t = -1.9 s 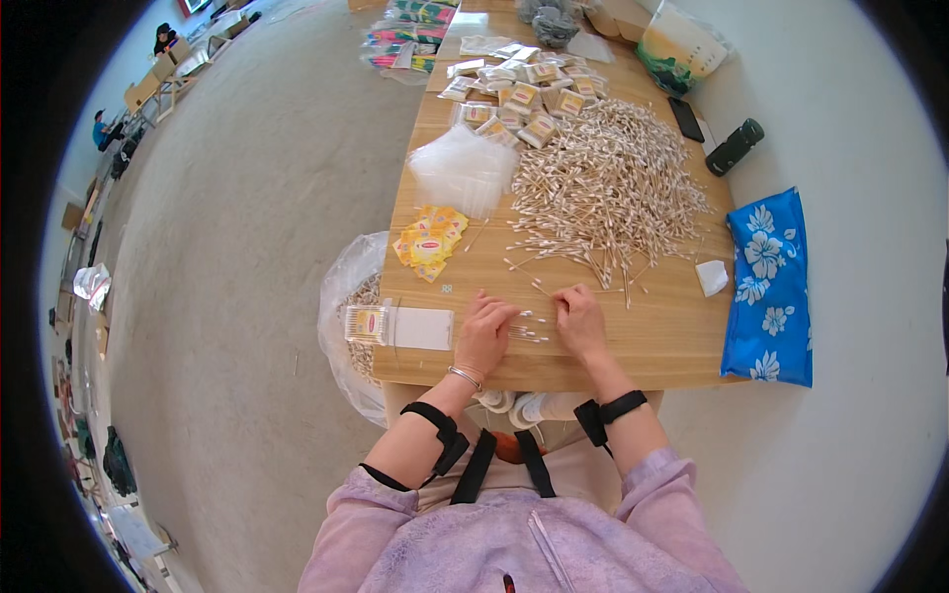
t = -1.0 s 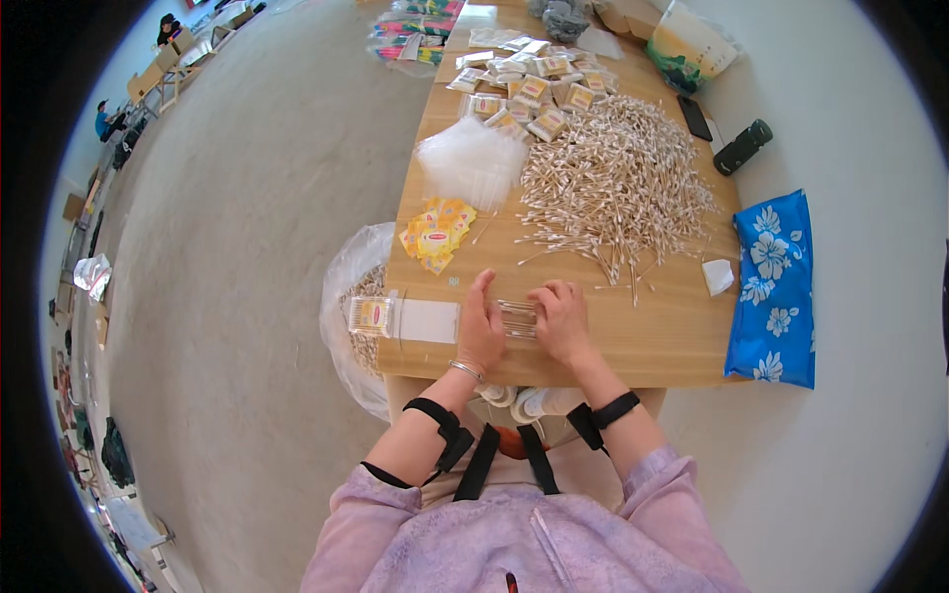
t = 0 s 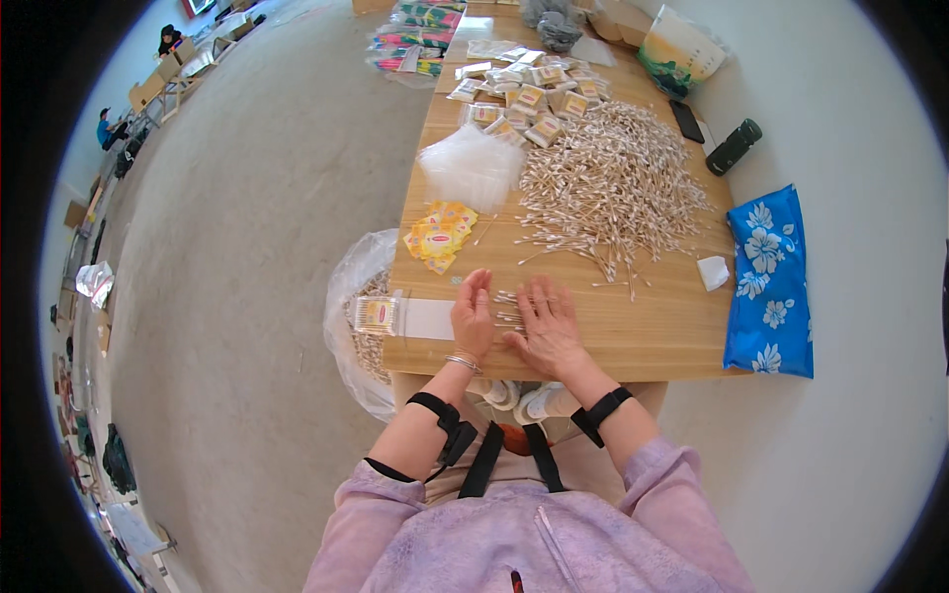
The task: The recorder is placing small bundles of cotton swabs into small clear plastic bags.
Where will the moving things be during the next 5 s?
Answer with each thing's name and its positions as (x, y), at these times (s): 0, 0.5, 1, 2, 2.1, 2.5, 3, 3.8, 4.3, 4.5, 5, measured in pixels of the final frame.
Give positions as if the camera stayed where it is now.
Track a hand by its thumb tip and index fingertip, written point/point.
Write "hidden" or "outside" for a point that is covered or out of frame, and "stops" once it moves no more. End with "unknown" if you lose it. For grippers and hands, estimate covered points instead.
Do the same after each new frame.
right hand: (505, 336)/(522, 286) (503, 347)/(513, 299) (526, 355)/(558, 289) (522, 312)/(522, 284) (528, 306)/(530, 280) (529, 297)/(530, 274) (519, 308)/(518, 289) (523, 301)/(517, 293) (561, 317)/(556, 302) (569, 360)/(566, 336) (535, 305)/(553, 276)

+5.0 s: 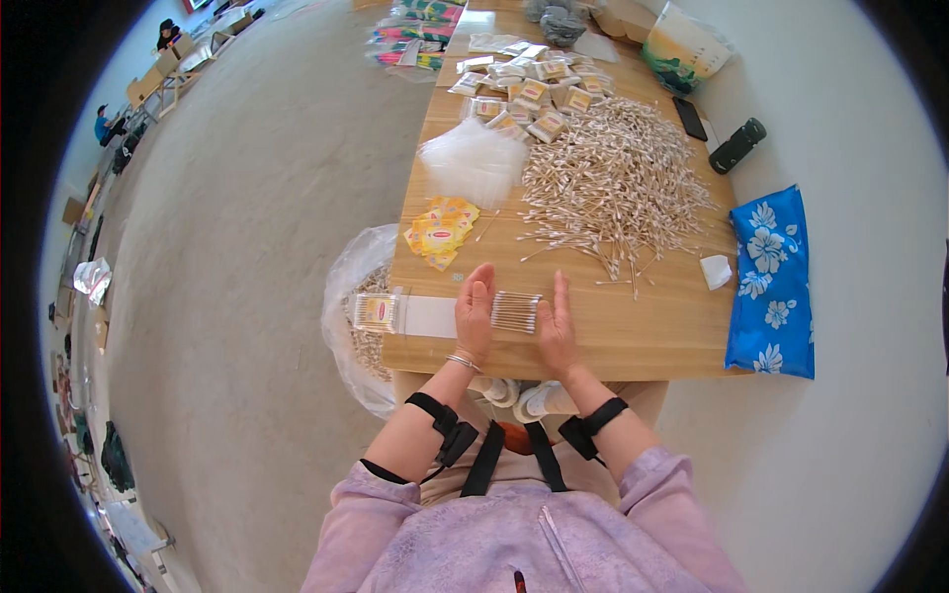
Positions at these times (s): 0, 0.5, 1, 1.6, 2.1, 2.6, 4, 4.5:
right hand: (538, 302)/(556, 273) (497, 334)/(521, 287) (510, 336)/(528, 280) (530, 292)/(537, 266) (513, 322)/(538, 281) (488, 350)/(518, 293) (495, 351)/(518, 291) (499, 348)/(518, 293)

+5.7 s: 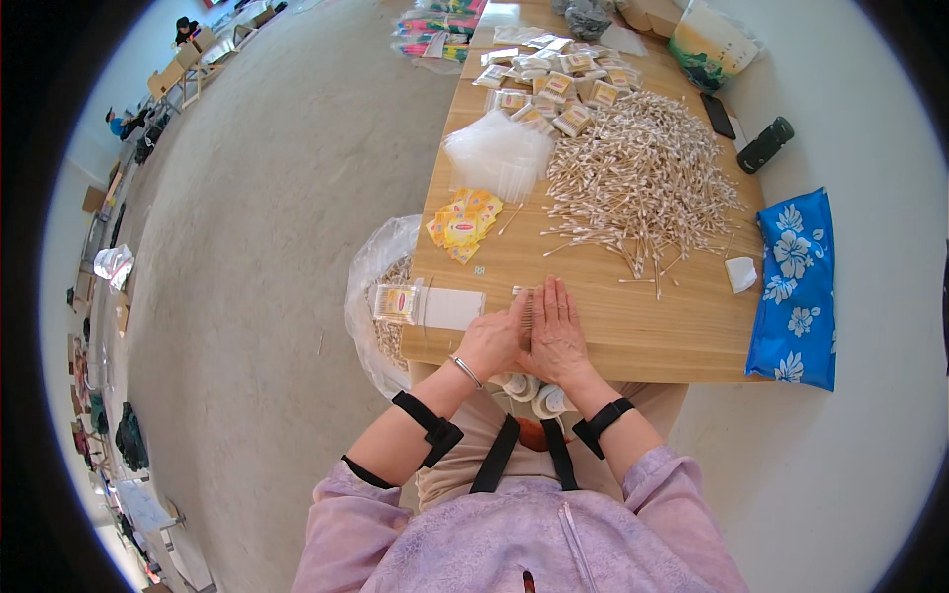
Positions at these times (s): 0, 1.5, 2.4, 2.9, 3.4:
small clear bag with yellow label: (396, 302) (396, 302) (396, 302) (415, 307) (415, 306)
small bundle of cotton swabs: (529, 307) (499, 309) (457, 310) hidden hidden
left hand: (524, 336)/(521, 294) (483, 289)/(488, 271) (436, 286)/(448, 270) (401, 288)/(398, 271) (395, 287)/(407, 274)
right hand: (517, 343)/(543, 287) (487, 338)/(512, 294) (451, 346)/(470, 294) unknown

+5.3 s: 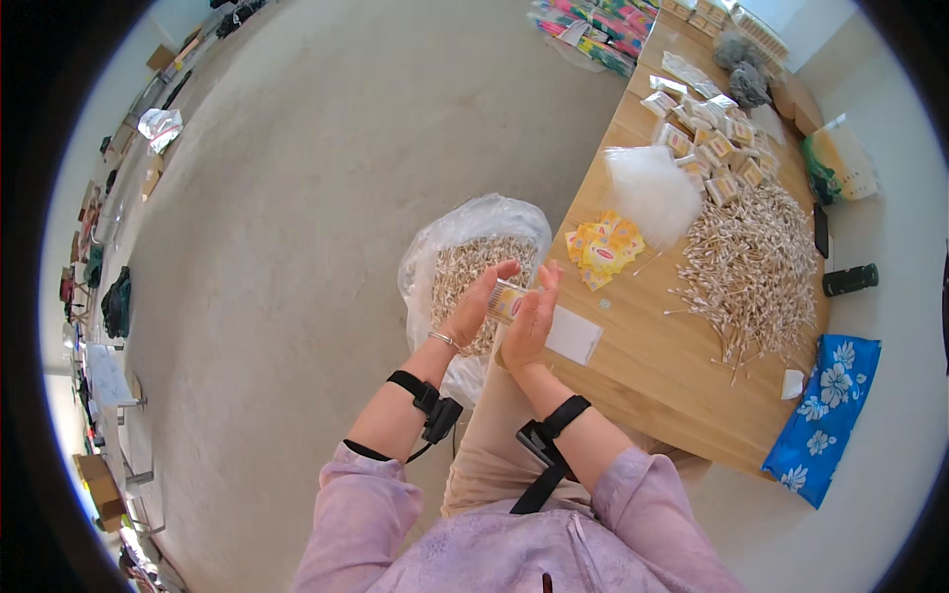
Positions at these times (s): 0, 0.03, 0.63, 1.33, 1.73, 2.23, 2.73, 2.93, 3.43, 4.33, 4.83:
small clear bag with yellow label: (509, 301) (510, 299) (512, 300) (514, 294) (523, 291) (525, 287) (497, 291) (489, 290) (493, 288) (514, 304) (514, 304)
left hand: (494, 268)/(515, 263) (493, 268)/(515, 263) (504, 279)/(505, 274) (508, 280)/(504, 278) (515, 287)/(508, 290) (520, 288)/(512, 294) (476, 298)/(484, 308) (492, 304)/(490, 310) (483, 292)/(485, 298) (649, 304)/(650, 264) (649, 310)/(655, 286)
right hand: (535, 292)/(541, 268) (535, 292)/(541, 267) (664, 331)/(674, 315) (521, 291)/(546, 263) (517, 294)/(538, 269) (513, 295)/(538, 270) (516, 300)/(531, 269) (507, 301)/(526, 271) (503, 293)/(520, 269) (657, 349)/(674, 326) (661, 346)/(678, 331)

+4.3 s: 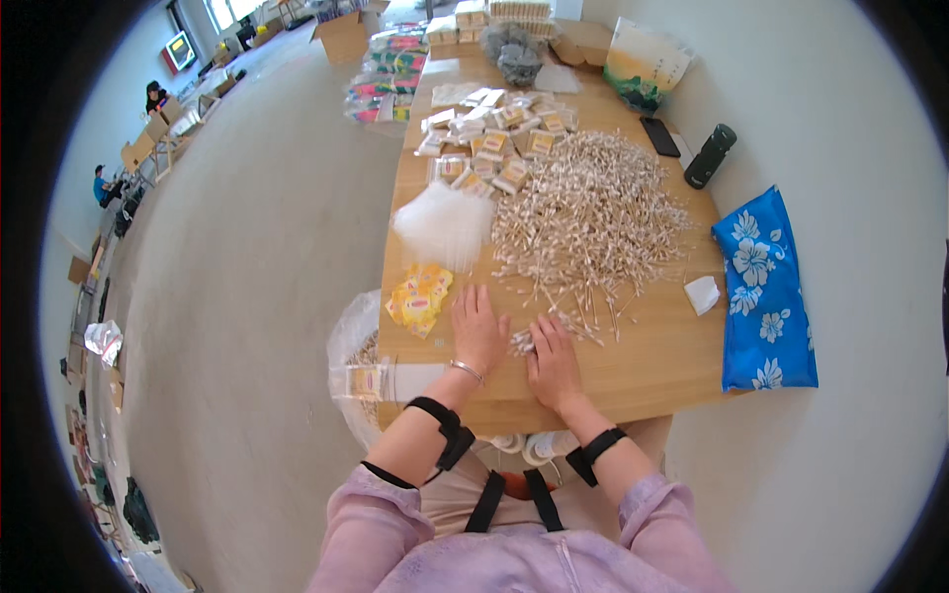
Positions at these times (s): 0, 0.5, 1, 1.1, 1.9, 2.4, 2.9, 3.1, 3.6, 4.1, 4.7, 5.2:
small bundle of cotton swabs: (526, 341) (535, 340) (536, 350) (535, 342) (519, 357) (527, 367) (530, 369) (528, 371) (528, 369) (503, 365) (503, 371) (510, 372)
left hand: (504, 320)/(482, 287) (508, 325)/(501, 302) (510, 355)/(515, 348) (504, 353)/(509, 347) (513, 371)/(511, 344) (513, 374)/(520, 359) (518, 378)/(525, 364) (517, 379)/(522, 364) (517, 374)/(517, 349) (477, 346)/(477, 325) stops
right hand: (532, 353)/(534, 325) (536, 348)/(543, 327) (553, 354)/(548, 339) (565, 348)/(562, 334) (537, 352)/(532, 344) (591, 343)/(603, 332) (574, 314)/(576, 307) (574, 322)/(578, 317) (550, 334)/(551, 329) (509, 382)/(520, 348) (508, 397)/(514, 356) (529, 372)/(530, 367)

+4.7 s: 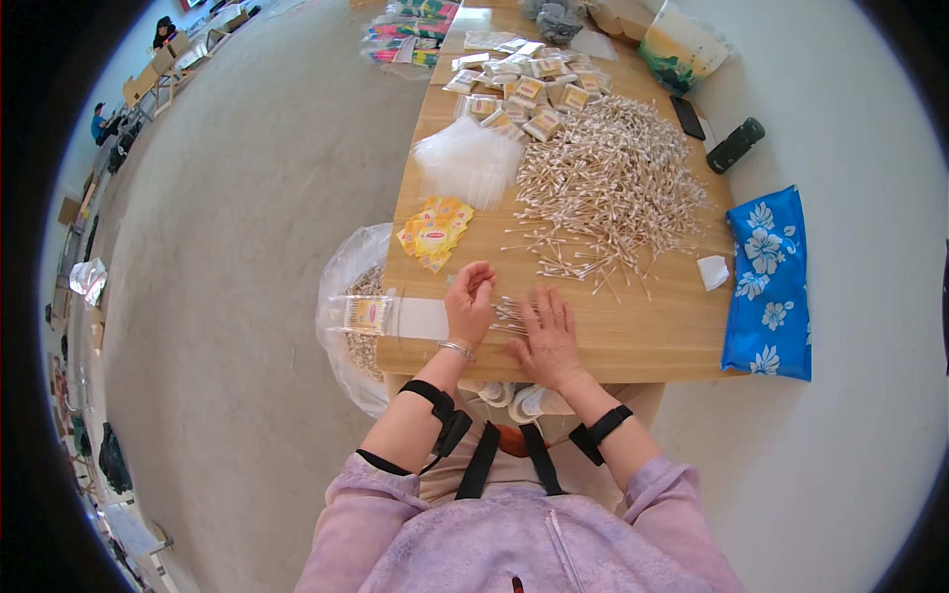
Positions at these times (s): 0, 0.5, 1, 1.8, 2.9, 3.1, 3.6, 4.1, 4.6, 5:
left hand: (486, 280)/(487, 265) (489, 280)/(488, 265) (489, 279)/(488, 265) (489, 279)/(488, 265) (486, 285)/(493, 270) (477, 282)/(485, 268) (501, 290)/(497, 272) (516, 317)/(499, 276) (482, 286)/(484, 269) (477, 285)/(488, 271)
right hand: (512, 342)/(523, 300) (536, 319)/(538, 313) (520, 337)/(539, 292) (502, 334)/(526, 284) (534, 294)/(535, 276) (528, 302)/(526, 284) (554, 292)/(558, 278) (542, 286)/(546, 282) (531, 298)/(529, 284) (547, 288)/(541, 275)

